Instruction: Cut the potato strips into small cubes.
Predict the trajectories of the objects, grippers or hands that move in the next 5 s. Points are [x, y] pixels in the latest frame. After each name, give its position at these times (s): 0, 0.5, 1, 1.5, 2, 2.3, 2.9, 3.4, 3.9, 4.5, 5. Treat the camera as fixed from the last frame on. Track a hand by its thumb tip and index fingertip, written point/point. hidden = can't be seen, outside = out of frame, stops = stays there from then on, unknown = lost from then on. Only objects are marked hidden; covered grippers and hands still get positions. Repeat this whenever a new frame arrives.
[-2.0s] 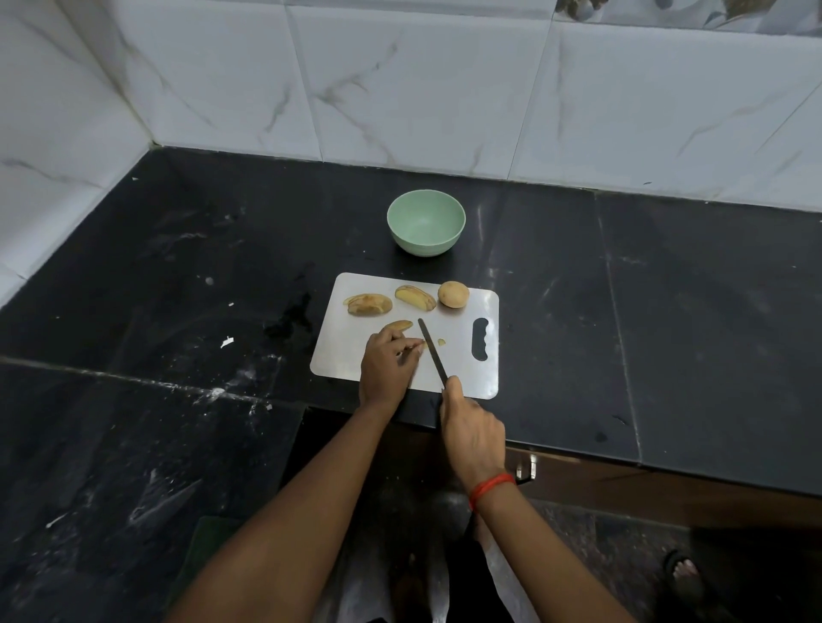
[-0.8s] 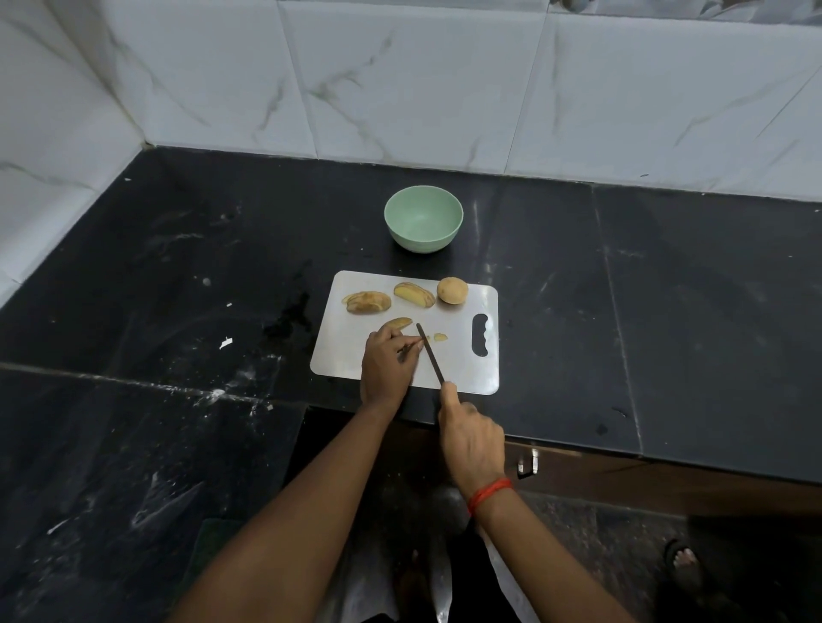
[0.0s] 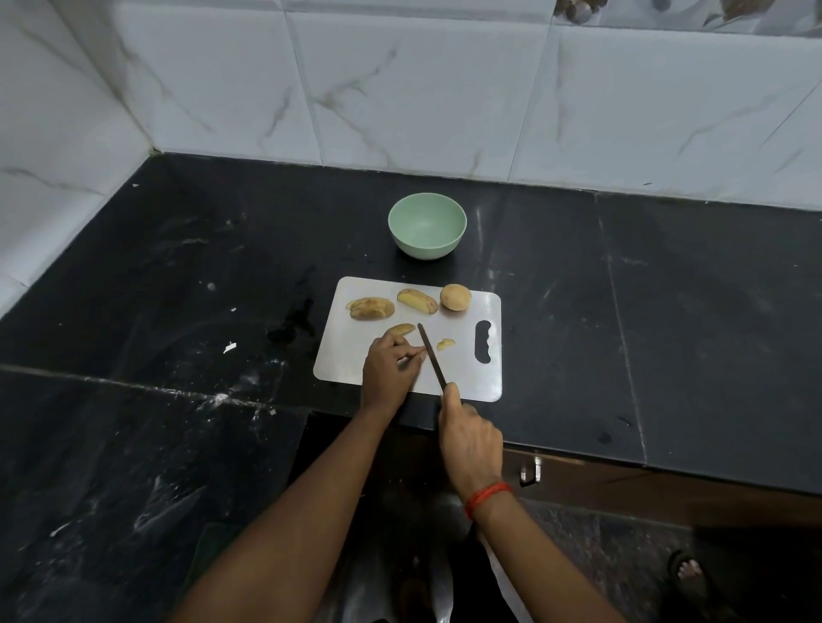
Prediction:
kitchen knife: [435, 364] [444, 369] [437, 373] [452, 370] [457, 365] [434, 340] [427, 348] [430, 346] [430, 347] [423, 350] [417, 337]
thin potato strip: [412, 356] [411, 354] [414, 356] [432, 345] hidden hidden hidden hidden hidden hidden hidden
left hand: [423, 353]/[419, 349] [418, 351]/[413, 347] [421, 354]/[417, 351] [413, 342]/[410, 325] [401, 338]/[391, 323] [397, 336]/[394, 325] [408, 334]/[398, 342] [409, 348]/[407, 333] [406, 347]/[409, 335] [405, 345]/[410, 345] [406, 339]/[410, 342]
right hand: [446, 413]/[451, 406] [450, 419]/[460, 417] [449, 433]/[455, 419] [460, 413]/[468, 422] [465, 408]/[474, 413] [442, 372]/[444, 375] [437, 377]/[440, 389] [442, 374]/[444, 388] [439, 375]/[443, 387] [434, 375]/[437, 382] [426, 369]/[423, 355]

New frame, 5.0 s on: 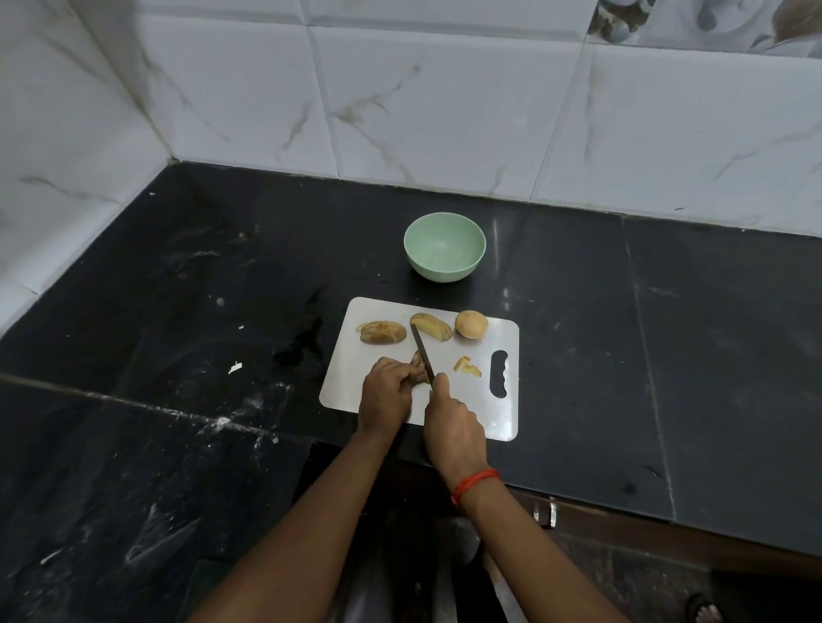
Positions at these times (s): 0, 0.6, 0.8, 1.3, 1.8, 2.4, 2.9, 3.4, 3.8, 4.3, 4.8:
kitchen knife: [429, 367] [428, 365] [427, 366] [428, 374] [452, 394] [477, 368] [465, 382] [451, 387] [460, 403] [449, 390] [454, 396]
potato slice with skin: [420, 367] [419, 366] [419, 368] [418, 370] [410, 358] stops
left hand: [417, 368]/[422, 371] [414, 371]/[420, 372] [415, 372]/[420, 373] [414, 369]/[417, 378] [402, 367]/[406, 349] [424, 371]/[428, 364] [427, 376]/[426, 362] [434, 376]/[427, 376] stops
right hand: [438, 402]/[435, 386] [441, 400]/[436, 381] [435, 404]/[432, 384] [442, 420]/[436, 401] [457, 435]/[463, 445] [486, 401]/[486, 408] [474, 417]/[478, 428] [462, 420]/[467, 430] [465, 462]/[473, 457] [457, 427]/[461, 428] [461, 435]/[468, 442]

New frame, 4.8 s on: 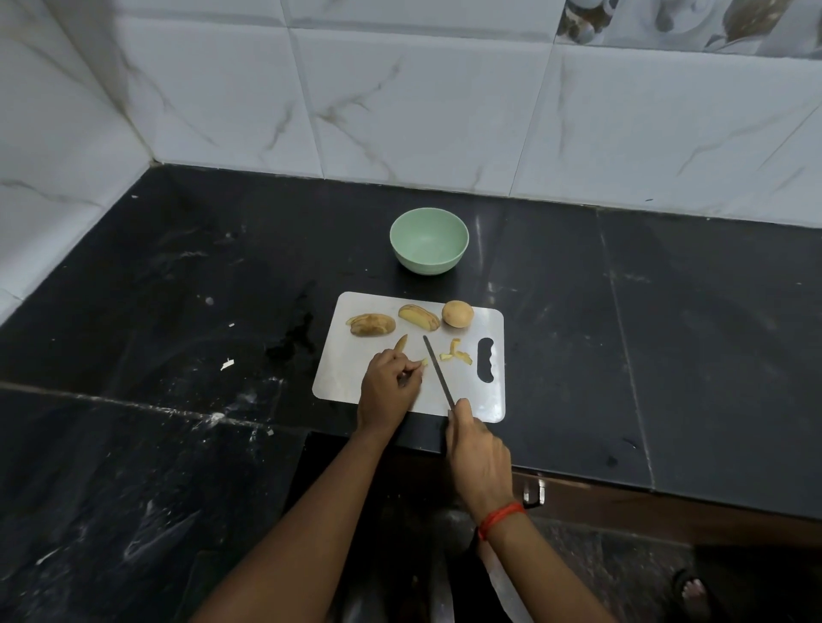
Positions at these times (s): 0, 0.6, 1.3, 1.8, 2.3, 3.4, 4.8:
kitchen knife: [443, 382] [448, 391] [439, 389] [438, 386] [452, 394] [433, 368] [437, 389]
potato slice with skin: [401, 343] [401, 343] [401, 343] [401, 343] [401, 343] [406, 355] [404, 360]
left hand: [420, 368]/[416, 368] [421, 366]/[417, 359] [419, 364]/[417, 358] [418, 366]/[416, 361] [424, 364]/[423, 348] [410, 354]/[404, 352] [409, 361]/[406, 356]
right hand: [452, 418]/[458, 424] [457, 435]/[463, 435] [448, 435]/[454, 434] [447, 421]/[454, 427] [459, 440]/[466, 447] [444, 394]/[449, 404] [448, 424]/[454, 424]

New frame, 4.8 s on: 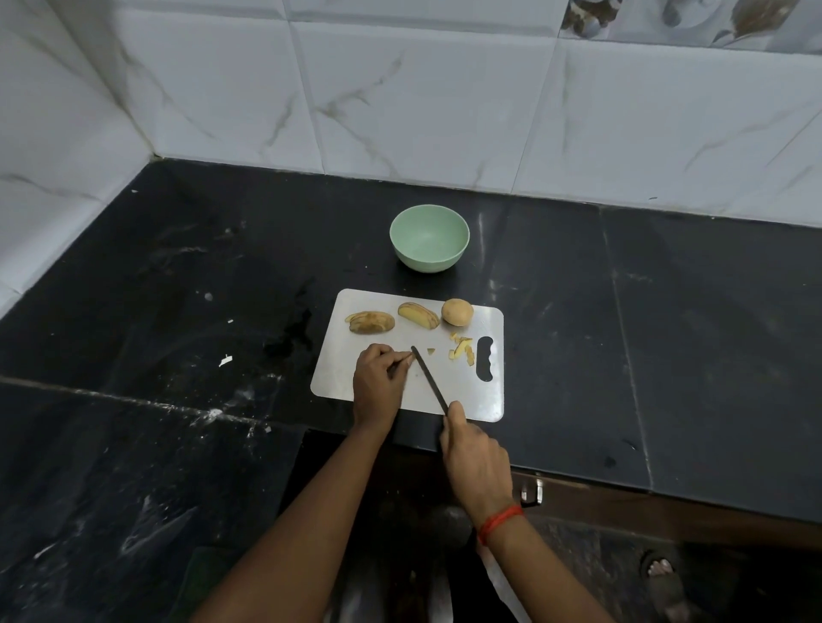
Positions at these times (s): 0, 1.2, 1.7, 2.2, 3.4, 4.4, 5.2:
kitchen knife: [435, 388] [424, 378] [434, 384] [425, 382] [447, 373] [462, 345] [464, 345]
left hand: [408, 359]/[405, 354] [404, 362]/[403, 357] [402, 362]/[401, 358] [405, 362]/[403, 361] [361, 346]/[362, 338] [383, 333]/[371, 313] [418, 321]/[417, 307]
right hand: [447, 423]/[452, 423] [435, 414]/[440, 418] [441, 425]/[445, 424] [437, 418]/[443, 421] [454, 405]/[461, 414] [472, 378]/[469, 386] [470, 378]/[471, 386]

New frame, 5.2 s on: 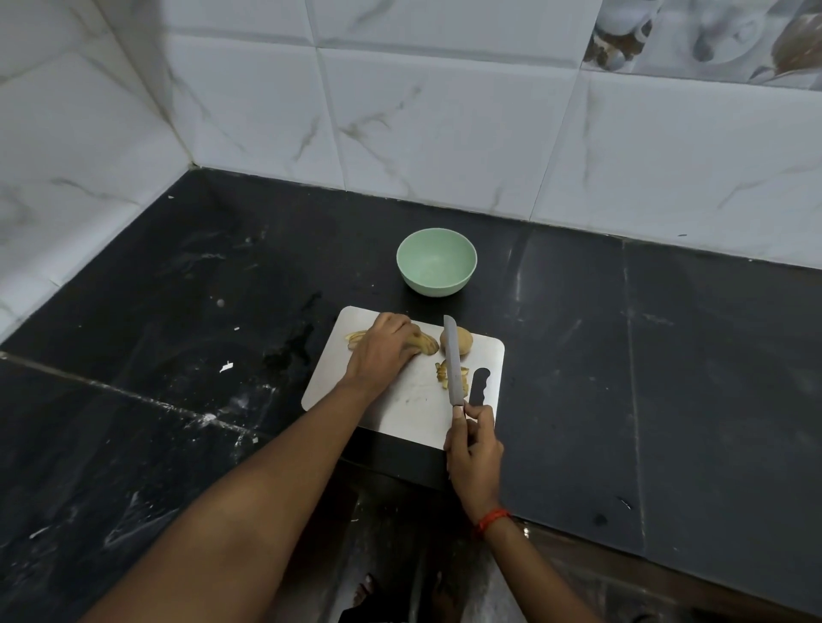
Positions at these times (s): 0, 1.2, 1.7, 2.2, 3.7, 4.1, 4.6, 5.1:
kitchen knife: [455, 378] [453, 377] [426, 385] [411, 385] [407, 383] [406, 388] [410, 402] [440, 374]
yellow potato wedge: [416, 342] [395, 381] [403, 379] stops
left hand: [415, 345]/[416, 332] [389, 391]/[389, 368] [402, 398]/[401, 383] [395, 394]/[399, 383] [389, 396]/[395, 388] [393, 392]/[397, 391] [394, 390]/[395, 392] [409, 394]/[391, 359]
right hand: [457, 412]/[457, 420] [457, 413]/[456, 420] [434, 412]/[438, 422] [423, 421]/[424, 416] [421, 422]/[417, 407] [422, 429]/[419, 411] [427, 450]/[424, 420] [448, 411]/[452, 418]

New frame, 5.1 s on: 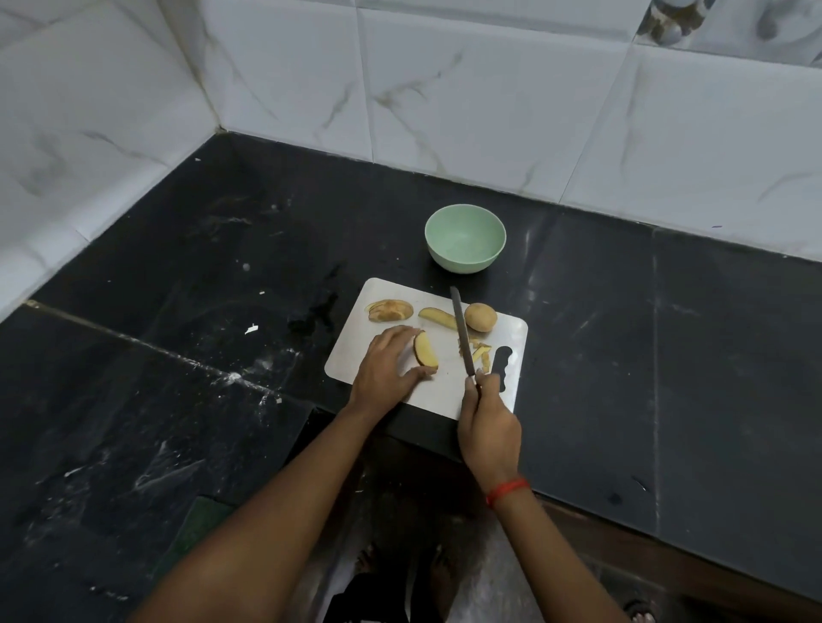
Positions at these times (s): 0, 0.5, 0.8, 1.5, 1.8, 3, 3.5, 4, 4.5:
kitchen knife: [466, 347] [471, 348] [472, 349] [456, 355] [458, 379] [454, 382] stops
yellow potato wedge: [425, 352] [423, 351] [406, 339] stops
yellow potato strip: hidden hidden [430, 351] [437, 369] [435, 369] [429, 366] stops
left hand: [431, 366]/[414, 331] [422, 370]/[422, 329] [381, 347]/[395, 318] [445, 369]/[437, 361] [439, 370]/[432, 368] [436, 366]/[432, 360] stops
right hand: [472, 383]/[475, 390] [476, 386]/[478, 391] [475, 385]/[477, 391] [465, 389]/[467, 396] [466, 418]/[472, 426] [464, 421]/[467, 421] [465, 427]/[467, 429] stops

